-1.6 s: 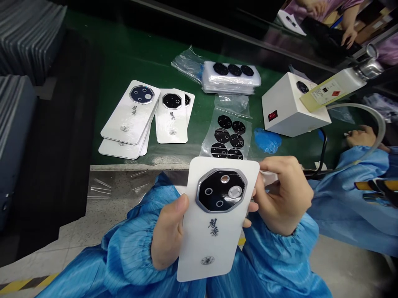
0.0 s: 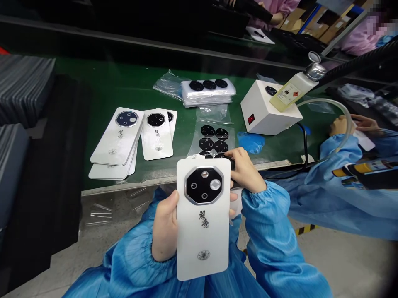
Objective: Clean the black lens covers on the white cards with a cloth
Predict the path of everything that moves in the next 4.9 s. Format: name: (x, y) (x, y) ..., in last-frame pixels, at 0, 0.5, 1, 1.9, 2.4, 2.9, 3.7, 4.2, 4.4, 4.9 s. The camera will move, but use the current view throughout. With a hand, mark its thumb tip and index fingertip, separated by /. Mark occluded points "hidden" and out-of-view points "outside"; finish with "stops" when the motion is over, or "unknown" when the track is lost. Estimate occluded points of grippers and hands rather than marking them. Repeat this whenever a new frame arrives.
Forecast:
white phone back panel: (203, 219) (200, 214) (188, 199) (194, 198) (204, 206) (203, 205) (202, 207) (202, 211) stops
black lens cover: (224, 158) (229, 162) (220, 168) (233, 168) (210, 183) (209, 182) (206, 184) (205, 188) stops
left hand: (186, 182)/(225, 179) (182, 181)/(220, 179) (171, 171)/(200, 165) (182, 173)/(180, 152) (203, 186)/(197, 160) (201, 183)/(200, 160) (199, 184)/(198, 160) (196, 190)/(197, 164) (195, 190)/(192, 163) (195, 191)/(197, 167)
right hand: (223, 167)/(225, 157) (222, 167)/(223, 154) (222, 168)/(221, 160) (228, 179)/(234, 163) (213, 192)/(213, 175) (215, 189)/(211, 176) (207, 200)/(213, 177) (208, 204)/(212, 181) stops

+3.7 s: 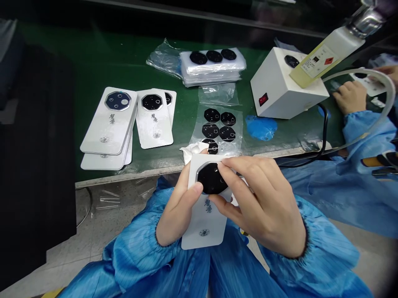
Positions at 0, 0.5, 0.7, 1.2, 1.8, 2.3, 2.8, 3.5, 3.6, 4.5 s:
white phone back panel: (207, 203) (207, 207) (207, 208) (207, 210) (206, 211) (205, 212) (205, 213) (209, 213) (210, 214) (221, 221)
black lens cover: (212, 178) (211, 183) (211, 183) (210, 184) (210, 184) (208, 184) (208, 183) (210, 177) (211, 178) (219, 191)
left hand: (202, 177)/(202, 148) (200, 184)/(200, 153) (199, 185)/(194, 152) (199, 186)/(200, 157) (196, 185)/(204, 160) (194, 185)/(204, 167) (195, 185)/(205, 168) (202, 186)/(206, 167) (204, 185)/(203, 166) (211, 199)/(212, 180)
right hand: (213, 195)/(220, 168) (214, 200)/(219, 174) (214, 201)/(218, 175) (214, 203)/(217, 176) (213, 206)/(217, 172) (212, 204)/(211, 178) (211, 206)/(211, 175) (246, 177)/(245, 155) (240, 180)/(241, 173) (237, 191)/(243, 206)

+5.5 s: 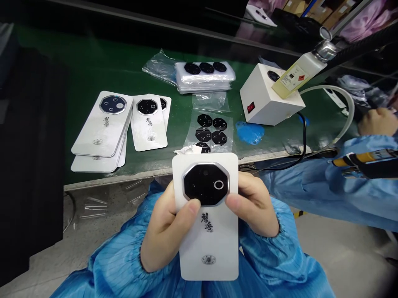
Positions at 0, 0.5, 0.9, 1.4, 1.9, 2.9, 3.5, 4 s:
white phone back panel: (207, 218) (210, 221) (210, 220) (210, 219) (212, 222) (208, 217) (205, 221) (199, 215)
black lens cover: (206, 184) (210, 187) (211, 187) (210, 188) (214, 193) (208, 183) (199, 191) (191, 186)
left hand: (200, 195)/(204, 178) (205, 204)/(217, 202) (205, 204)/(213, 203) (205, 205)/(210, 213) (209, 212)/(210, 224) (191, 186)/(207, 196) (191, 173)/(191, 185) (187, 169)/(179, 177)
right hand: (224, 195)/(218, 204) (215, 205)/(223, 216) (215, 207)/(217, 214) (214, 207)/(223, 217) (212, 217)/(214, 220) (220, 187)/(221, 210) (211, 189)/(222, 208) (199, 171)/(199, 184)

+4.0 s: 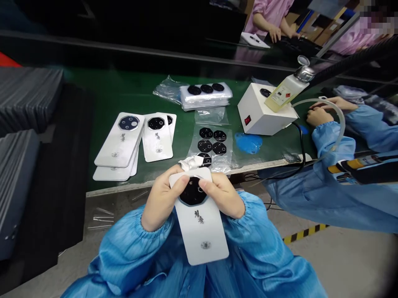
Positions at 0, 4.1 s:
white phone back panel: (199, 217) (161, 139)
white phone back panel: (121, 139) (215, 207)
black lens cover: (193, 191) (160, 126)
blue protective film: (129, 123) (215, 184)
left hand: (189, 176)/(183, 184) (209, 194)/(195, 160)
right hand: (198, 178)/(200, 190) (225, 177)/(222, 166)

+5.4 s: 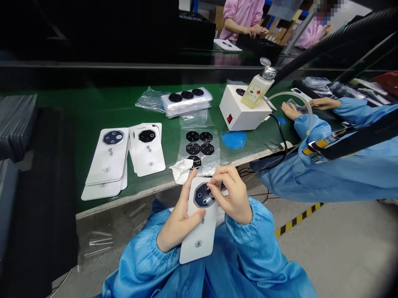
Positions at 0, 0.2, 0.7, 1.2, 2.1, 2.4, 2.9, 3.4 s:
white phone back panel: (200, 218) (202, 218) (199, 215) (201, 220) (196, 219) (198, 223) (196, 221) (188, 210)
blue protective film: (204, 195) (204, 194) (204, 194) (205, 197) (202, 199) (202, 199) (200, 196) (215, 180)
left hand: (205, 206)/(192, 170) (205, 204)/(188, 169) (203, 208)/(194, 174) (207, 210)/(196, 174) (201, 212)/(197, 177) (204, 213)/(194, 175) (202, 210)/(192, 171) (191, 197)/(167, 161)
right hand: (211, 183)/(210, 185) (210, 182)/(210, 186) (210, 183)/(211, 185) (210, 186)/(211, 189) (209, 185)/(210, 189) (208, 190)/(209, 193) (207, 200)/(206, 203) (230, 173)/(232, 177)

